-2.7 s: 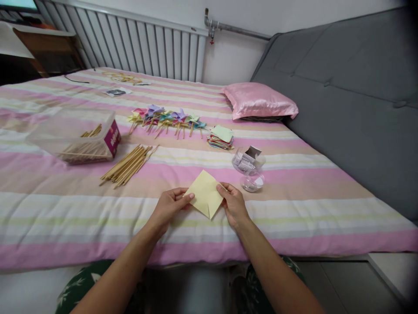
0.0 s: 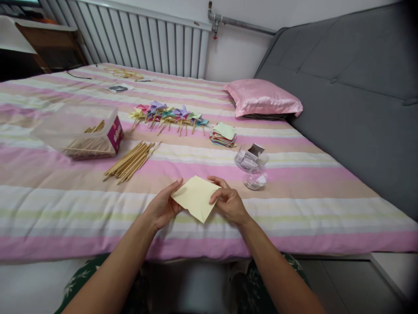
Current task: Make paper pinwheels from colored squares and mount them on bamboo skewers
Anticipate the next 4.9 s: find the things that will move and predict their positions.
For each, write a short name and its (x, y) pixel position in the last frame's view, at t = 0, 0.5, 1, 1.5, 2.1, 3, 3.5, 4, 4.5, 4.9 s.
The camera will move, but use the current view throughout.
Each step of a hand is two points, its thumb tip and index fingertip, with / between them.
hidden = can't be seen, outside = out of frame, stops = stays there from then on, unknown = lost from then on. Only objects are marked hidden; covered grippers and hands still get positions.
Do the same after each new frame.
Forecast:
left hand: (185, 180)/(193, 182) (196, 195)/(199, 194) (195, 193)/(197, 190) (197, 196)/(199, 194) (198, 196)/(200, 195) (199, 197)/(201, 196) (201, 202)/(200, 198) stops
right hand: (209, 199)/(210, 204) (207, 205)/(207, 207) (208, 208)/(207, 204) (206, 203)/(207, 205) stops

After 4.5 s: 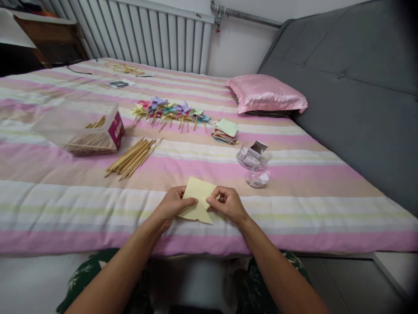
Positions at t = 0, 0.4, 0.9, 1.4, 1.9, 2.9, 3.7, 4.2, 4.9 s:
pale yellow pinwheel paper: (199, 200) (199, 200) (199, 200) (199, 197) (202, 194) (207, 200) (190, 187) (192, 189) (197, 188)
left hand: (201, 202)/(203, 194) (203, 199)/(202, 195) (204, 200)/(202, 196) (203, 195)/(200, 191) (205, 193)/(202, 189) (209, 198)/(208, 195) (191, 183)/(188, 176) (193, 186)/(192, 181) (199, 189)/(198, 185)
right hand: (206, 200)/(212, 202) (206, 200)/(212, 202) (206, 200)/(213, 202) (207, 198)/(215, 183) (206, 197)/(205, 193) (210, 199)/(207, 194) (211, 196)/(214, 184) (200, 205)/(197, 200) (204, 197)/(204, 199)

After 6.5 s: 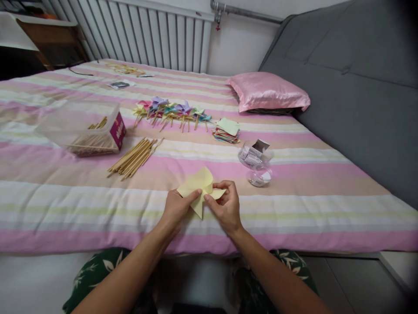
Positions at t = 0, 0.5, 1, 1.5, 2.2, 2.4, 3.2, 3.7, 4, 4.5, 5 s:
pale yellow pinwheel paper: (201, 190) (204, 193) (205, 203) (204, 204) (191, 186) (192, 186) (197, 187) (199, 188) (200, 188) (199, 188) (203, 189)
left hand: (203, 190)/(200, 187) (207, 192)/(206, 187) (206, 200)/(208, 200) (206, 203)/(206, 201) (193, 182)/(191, 180) (194, 183)/(192, 181) (201, 188)/(200, 186) (203, 189)/(202, 190) (203, 190)/(202, 191) (203, 189)/(201, 190) (205, 189)/(204, 189)
right hand: (207, 196)/(218, 186) (209, 193)/(218, 177) (209, 201)/(211, 182) (207, 201)/(211, 180) (207, 206)/(201, 195) (202, 205)/(194, 196) (203, 197)/(202, 198) (205, 194)/(205, 196) (205, 193)/(204, 196) (204, 194)/(209, 195) (206, 195)/(217, 178)

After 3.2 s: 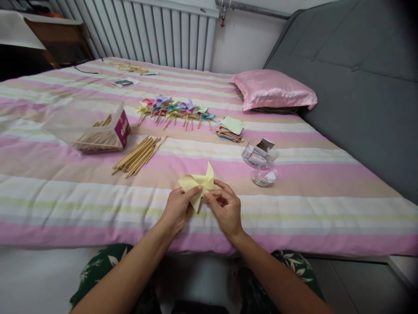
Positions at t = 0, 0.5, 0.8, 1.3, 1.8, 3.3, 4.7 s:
pale yellow pinwheel paper: (201, 186) (203, 186) (204, 186) (203, 186) (207, 188) (206, 210) (200, 189)
left hand: (205, 187)/(204, 184) (207, 188)/(206, 188) (207, 188)/(206, 190) (207, 187)/(205, 189) (209, 188)/(208, 187) (206, 211)/(195, 212) (203, 189)/(196, 193)
right hand: (207, 195)/(206, 197) (209, 193)/(209, 195) (209, 192)/(208, 195) (208, 192)/(213, 194) (210, 193)/(221, 176) (208, 210)/(207, 188) (205, 199)/(204, 199)

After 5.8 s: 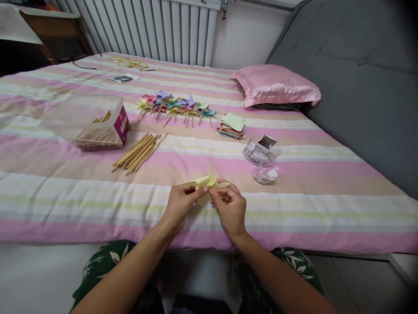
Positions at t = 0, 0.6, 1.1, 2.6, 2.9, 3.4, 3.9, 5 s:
pale yellow pinwheel paper: (207, 185) (207, 185) (198, 183) stops
left hand: (209, 188)/(207, 194) (210, 190)/(205, 196) (200, 184)/(197, 189) stops
right hand: (212, 191)/(212, 194) (210, 189)/(211, 195) (222, 183)/(223, 180) (258, 177)/(258, 179) (257, 180)/(257, 178) (258, 180)/(258, 180) (255, 179)/(258, 183) (255, 174)/(258, 176)

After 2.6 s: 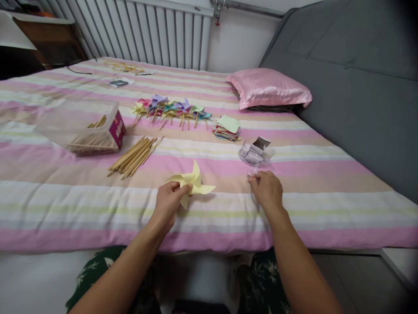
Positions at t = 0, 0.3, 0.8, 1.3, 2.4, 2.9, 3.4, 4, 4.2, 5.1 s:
small metal pin: hidden hidden hidden hidden hidden hidden hidden (242, 182) (242, 182) (225, 185)
right hand: (253, 178)/(254, 180) (253, 181)/(253, 179) (253, 181)/(254, 181) (250, 180)/(253, 183) (251, 175)/(253, 177) (249, 174)/(251, 177) (256, 166)/(255, 171) (255, 168)/(253, 164) (248, 180)/(245, 178) (229, 184)/(225, 185)

